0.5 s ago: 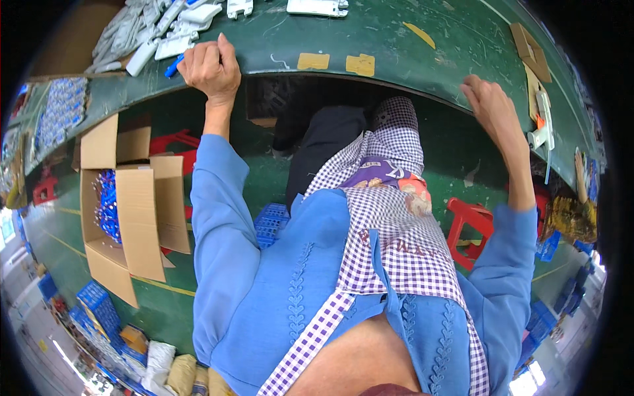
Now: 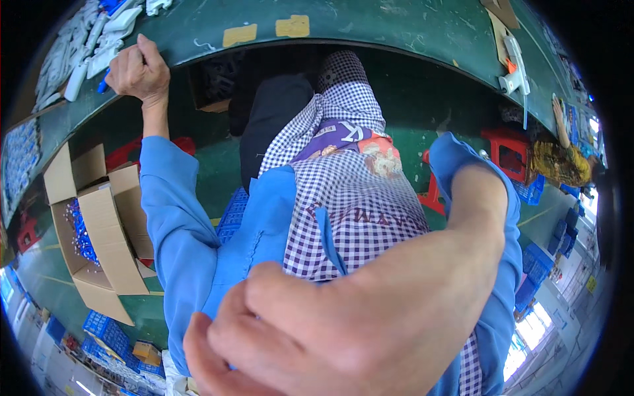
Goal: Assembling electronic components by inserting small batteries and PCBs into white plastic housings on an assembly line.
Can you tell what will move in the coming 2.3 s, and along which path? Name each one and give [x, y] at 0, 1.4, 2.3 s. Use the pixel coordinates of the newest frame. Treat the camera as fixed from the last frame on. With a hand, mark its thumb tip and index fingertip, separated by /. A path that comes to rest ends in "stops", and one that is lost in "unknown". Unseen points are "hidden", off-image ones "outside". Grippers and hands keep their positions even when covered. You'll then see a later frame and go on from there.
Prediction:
left hand: [145, 38]/[147, 48] [144, 49]/[147, 59] [374, 87]/[364, 88]
right hand: [312, 336]/[265, 341] [304, 180]/[286, 161] [292, 147]/[289, 145]

